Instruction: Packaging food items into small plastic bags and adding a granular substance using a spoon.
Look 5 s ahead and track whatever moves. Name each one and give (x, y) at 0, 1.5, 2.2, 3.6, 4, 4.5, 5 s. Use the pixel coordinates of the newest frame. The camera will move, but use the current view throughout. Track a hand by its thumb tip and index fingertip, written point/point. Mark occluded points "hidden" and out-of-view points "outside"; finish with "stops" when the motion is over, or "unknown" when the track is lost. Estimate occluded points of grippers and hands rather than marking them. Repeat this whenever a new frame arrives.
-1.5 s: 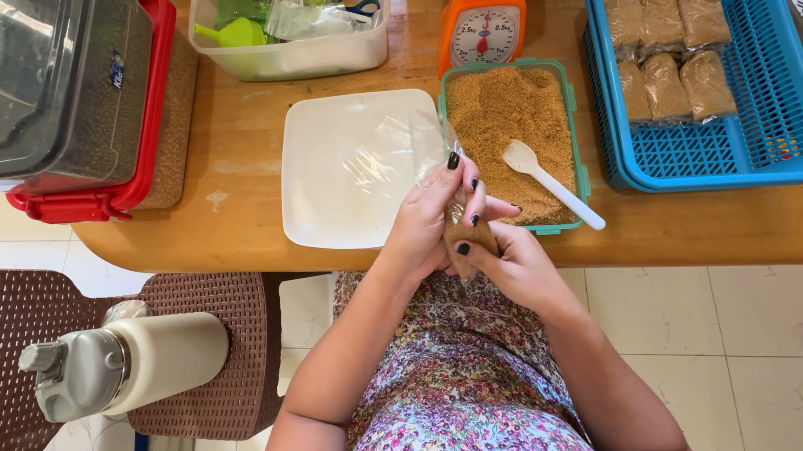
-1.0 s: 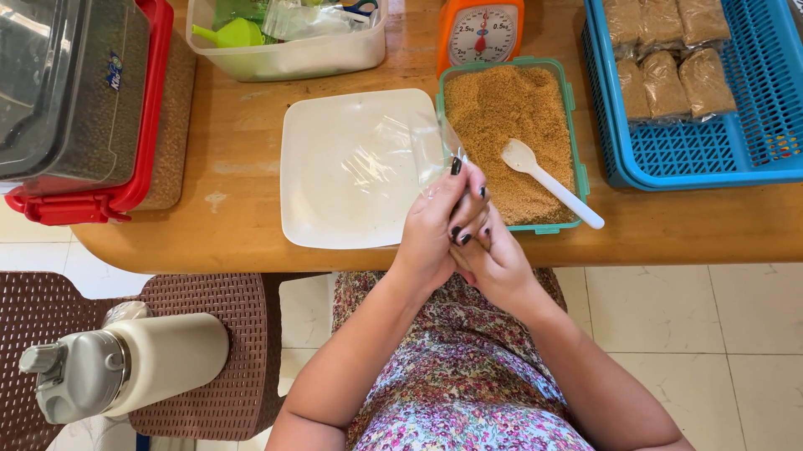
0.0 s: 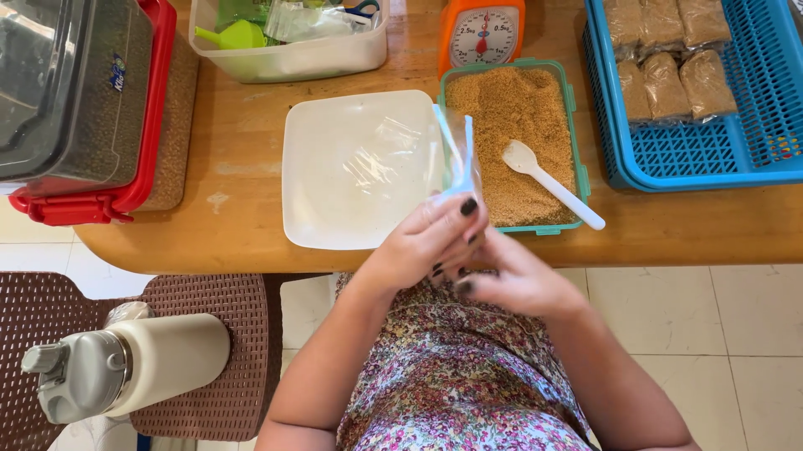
small clear plastic bag of brown sugar: (459, 232) (457, 215) (477, 211) (448, 213) (448, 218) (461, 226) (462, 223)
left hand: (473, 199)/(476, 242) (437, 165)/(457, 185) (472, 170)/(495, 193) (418, 151)/(439, 165) (424, 157)/(448, 170) (454, 169)/(478, 180) (451, 176)/(474, 191)
right hand: (449, 277)/(437, 236) (464, 242)/(458, 249) (454, 223)/(455, 207) (450, 257)/(440, 246) (466, 268)/(445, 222) (467, 219)/(460, 244) (461, 224)/(460, 235)

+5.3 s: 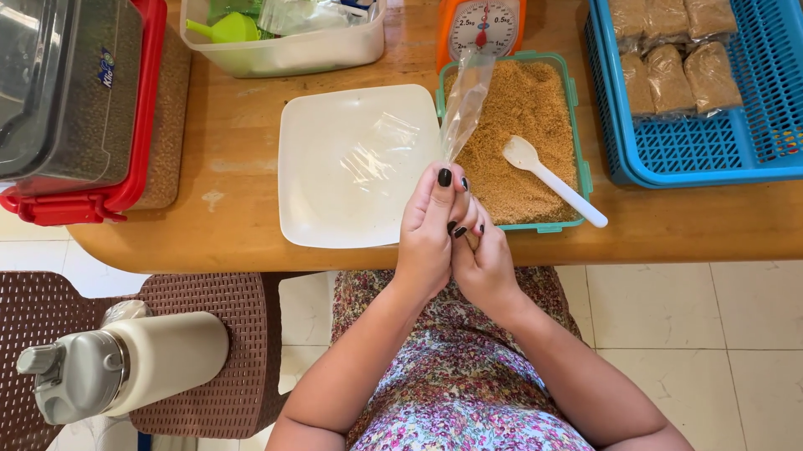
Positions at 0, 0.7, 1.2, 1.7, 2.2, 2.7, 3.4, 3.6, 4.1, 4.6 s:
left hand: (447, 173)/(468, 189) (448, 170)/(469, 187) (444, 165)/(467, 179) (458, 172)/(486, 186) (424, 151)/(447, 156) (421, 150)/(442, 151) (436, 161)/(458, 167) (436, 165)/(457, 172) (454, 175)/(481, 185) (447, 184)/(467, 198)
right hand: (456, 224)/(457, 232) (451, 234)/(452, 228) (456, 240)/(459, 244) (469, 219)/(462, 228) (452, 251)/(462, 242) (452, 259)/(461, 245) (454, 257)/(452, 255) (458, 255)/(457, 255) (460, 224)/(460, 189) (452, 237)/(458, 195)

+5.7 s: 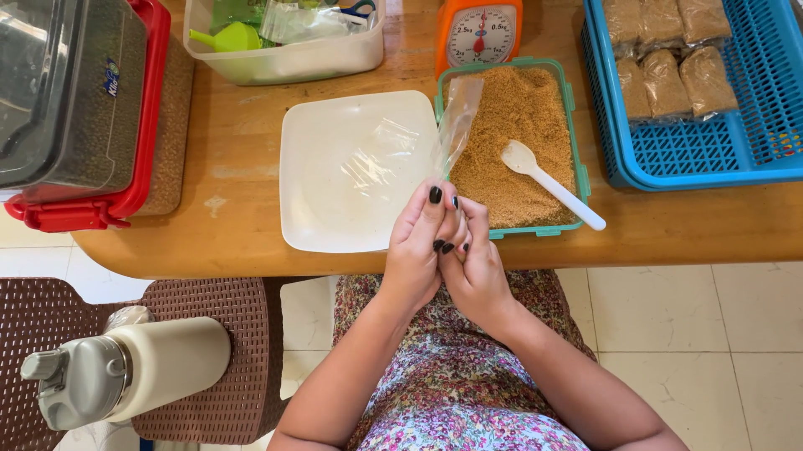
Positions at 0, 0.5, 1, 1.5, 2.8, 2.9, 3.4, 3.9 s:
small clear plastic bag of brown sugar: (449, 231) (454, 256) (454, 247) (569, 176) (425, 191) (429, 192) (451, 209) (448, 213)
left hand: (436, 188)/(455, 206) (466, 266)/(449, 263) (435, 243)/(446, 252) (495, 178)/(514, 161) (433, 212)/(444, 190) (430, 217)/(446, 195) (447, 217)/(458, 207) (450, 185)/(440, 157)
right hand: (439, 239)/(447, 195) (445, 267)/(454, 225) (493, 249)/(506, 248) (463, 211)/(450, 194) (454, 178)/(453, 170) (455, 185)/(458, 177) (468, 191)/(471, 169) (462, 188)/(452, 178)

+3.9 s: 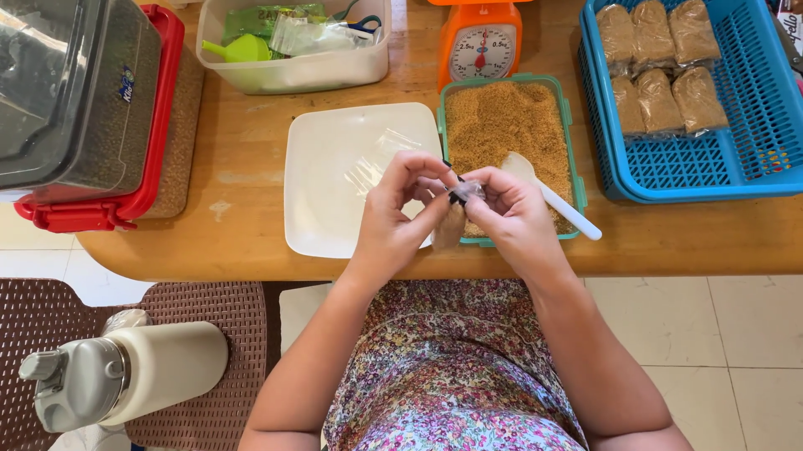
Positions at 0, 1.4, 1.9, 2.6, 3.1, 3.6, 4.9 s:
small clear plastic bag of brown sugar: (450, 222) (467, 217) (471, 220) (467, 203) (458, 209) (452, 222) (450, 221)
left hand: (453, 194)/(444, 167) (456, 241)/(455, 219) (461, 237)/(454, 212) (462, 238)/(460, 212) (458, 233)/(455, 221) (465, 237)/(457, 222) (444, 223)/(446, 195)
right hand: (464, 198)/(455, 188) (470, 192)/(462, 188) (479, 225)/(471, 220) (472, 239)/(475, 229) (472, 245)/(471, 243) (461, 249)/(464, 252) (455, 256)/(462, 255)

